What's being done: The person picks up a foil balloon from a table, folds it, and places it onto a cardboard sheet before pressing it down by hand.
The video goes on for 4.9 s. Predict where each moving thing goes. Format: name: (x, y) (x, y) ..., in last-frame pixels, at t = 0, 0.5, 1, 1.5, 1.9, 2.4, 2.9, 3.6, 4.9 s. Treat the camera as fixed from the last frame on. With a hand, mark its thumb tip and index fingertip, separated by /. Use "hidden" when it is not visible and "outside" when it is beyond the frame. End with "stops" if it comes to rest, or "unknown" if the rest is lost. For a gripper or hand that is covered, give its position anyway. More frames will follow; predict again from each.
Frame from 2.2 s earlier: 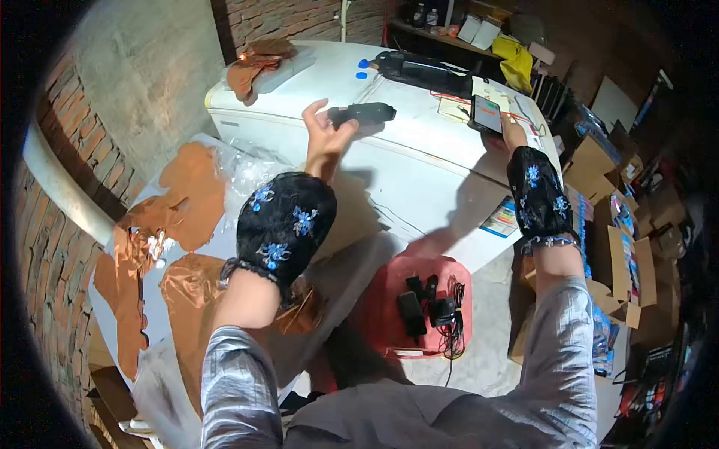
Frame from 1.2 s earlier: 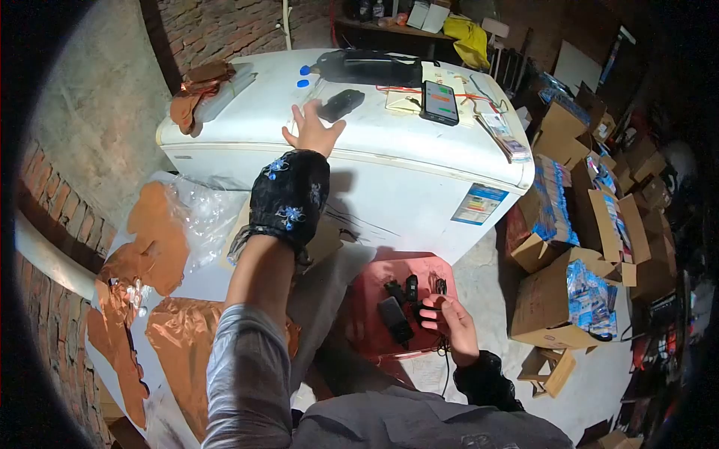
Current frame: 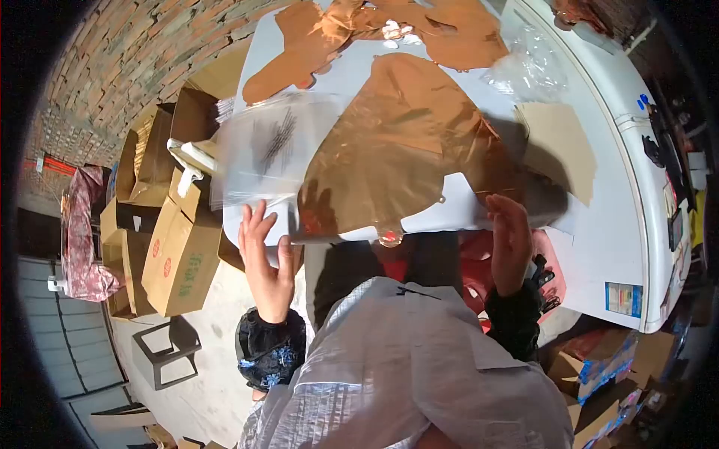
small copper foil balloon: (461, 34) (461, 34) (461, 34) (459, 33) (440, 31) (464, 30) (455, 32) (461, 41) outside
left hand: (282, 239)/(273, 217) (253, 243)/(245, 225) (242, 247)/(233, 233) (258, 236)/(252, 221) (255, 241)/(248, 226) (229, 252)/(215, 236) (213, 245)/(203, 230) (129, 279)/(130, 279) (144, 245)/(138, 242)
right hand: (499, 215)/(493, 205) (533, 176)/(523, 162) (451, 62)/(458, 48) (459, 61)/(463, 60) (448, 46)/(453, 47) (482, 47)/(475, 37) (466, 32)/(473, 30) (472, 17)/(475, 18) outside

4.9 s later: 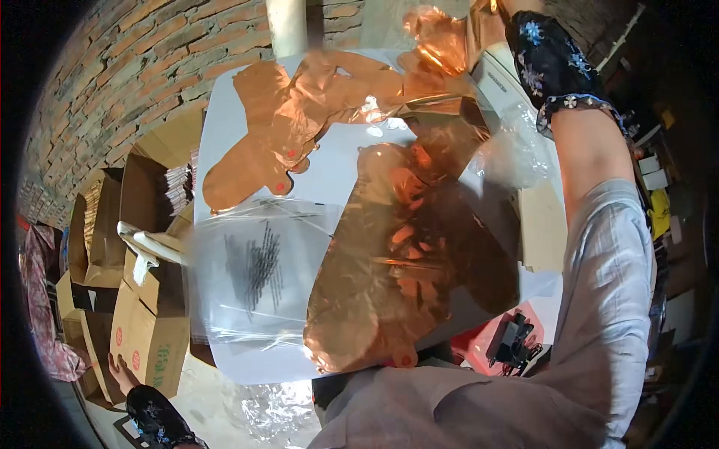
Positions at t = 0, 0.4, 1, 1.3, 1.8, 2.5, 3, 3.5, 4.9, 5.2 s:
small copper foil balloon: (444, 39) (462, 25) (651, 226) (623, 289) (656, 209) (633, 285) (396, 310) (395, 305) (394, 296) (392, 298)
left hand: (115, 354)/(107, 349) (164, 189)/(173, 148) (416, 115)/(411, 107) (424, 100)/(422, 86) (423, 211)/(415, 196) (455, 158)/(477, 173) (359, 238)/(361, 206) (348, 220)/(361, 203) (347, 199)/(357, 191) (348, 197)/(355, 188)

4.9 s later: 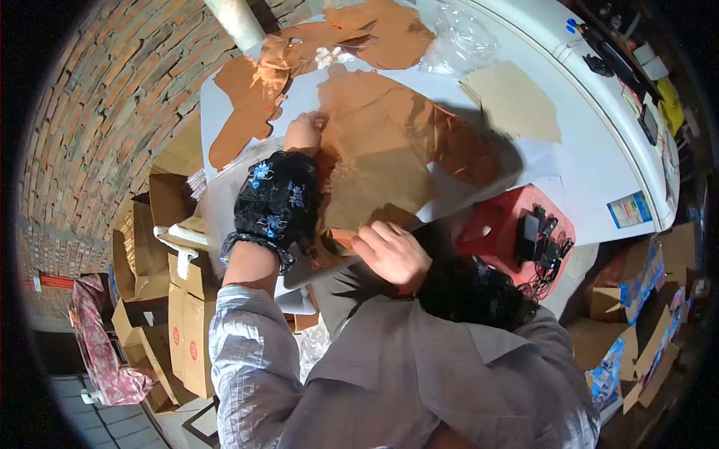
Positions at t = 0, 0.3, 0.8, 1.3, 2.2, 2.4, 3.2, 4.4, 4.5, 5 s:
left hand: (315, 123)/(323, 116) (316, 123)/(322, 116) (308, 125)/(316, 115) (308, 123)/(314, 116) (306, 141)/(308, 125) (342, 248)/(335, 210) (375, 258)/(371, 221) (381, 254)/(384, 217) stops
right hand: (363, 254)/(364, 248) (362, 256)/(361, 248) (344, 252)/(349, 245) (359, 250)/(361, 242) (401, 263)/(405, 250) (449, 254)/(448, 246) (395, 241)/(388, 251) (410, 238)/(402, 247) stops

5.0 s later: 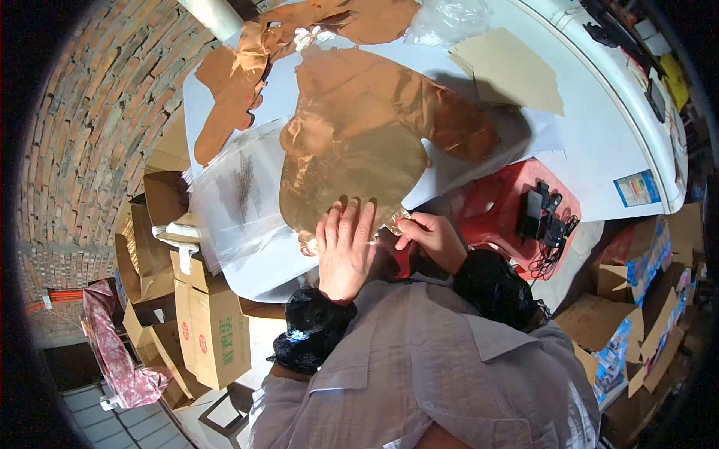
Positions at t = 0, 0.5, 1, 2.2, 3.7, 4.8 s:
small copper foil balloon: (351, 176) (350, 177) (350, 173) (355, 178) (339, 197) (344, 195)
left hand: (371, 243)/(371, 203) (371, 234)/(375, 204) (373, 234)/(377, 205) (370, 240)/(373, 208) (261, 227)/(256, 208) (289, 221)/(284, 208)
right hand: (402, 221)/(397, 234) (403, 222)/(400, 235) (404, 224)/(399, 236) (409, 218)/(399, 234) (389, 152)/(379, 142) (378, 145)/(374, 136)

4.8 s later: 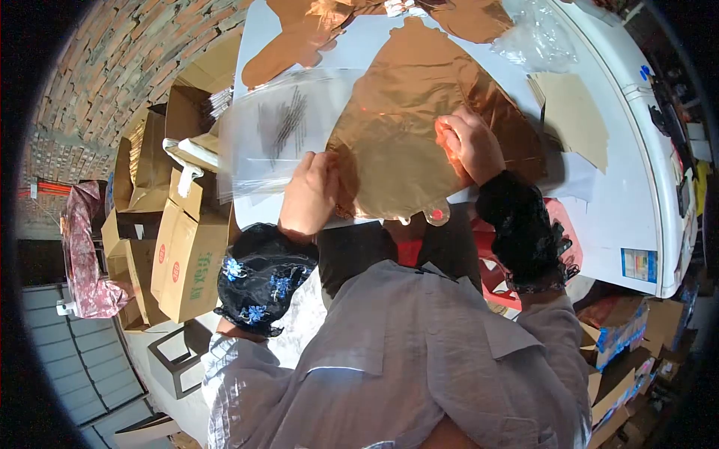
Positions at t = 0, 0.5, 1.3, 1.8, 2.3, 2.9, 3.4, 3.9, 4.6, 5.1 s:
small copper foil balloon: (395, 166) (401, 165) (408, 168) (429, 165) (437, 152) (445, 151) (441, 152) (438, 164) stops
left hand: (333, 171)/(332, 157) (367, 178)/(338, 156) (373, 183)/(363, 175) (425, 193)/(419, 184) (456, 186)/(455, 175) (469, 186)/(468, 168) (466, 204)/(467, 175) (444, 177)/(427, 145) (362, 160)/(345, 139) (342, 155)/(325, 123)

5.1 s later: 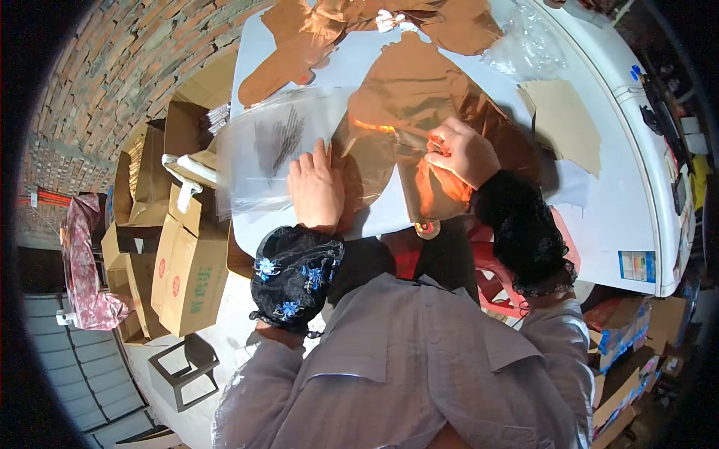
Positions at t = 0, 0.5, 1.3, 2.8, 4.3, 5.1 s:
small copper foil balloon: (431, 180) (434, 182) (445, 188) (439, 182) (437, 190) (437, 198)
large copper foil balloon: (399, 112) (414, 104) (426, 98) (424, 101) (433, 113) (431, 108)
left hand: (336, 172)/(319, 141) (396, 144)/(396, 140) (442, 147)/(440, 136) (429, 150)/(430, 139) (419, 109)/(408, 85) (429, 167)/(432, 137)
right hand: (431, 156)/(438, 140) (431, 156)/(439, 139) (444, 143)/(446, 139) (442, 143)/(438, 134) (438, 192)/(444, 172) (441, 188)/(442, 172)

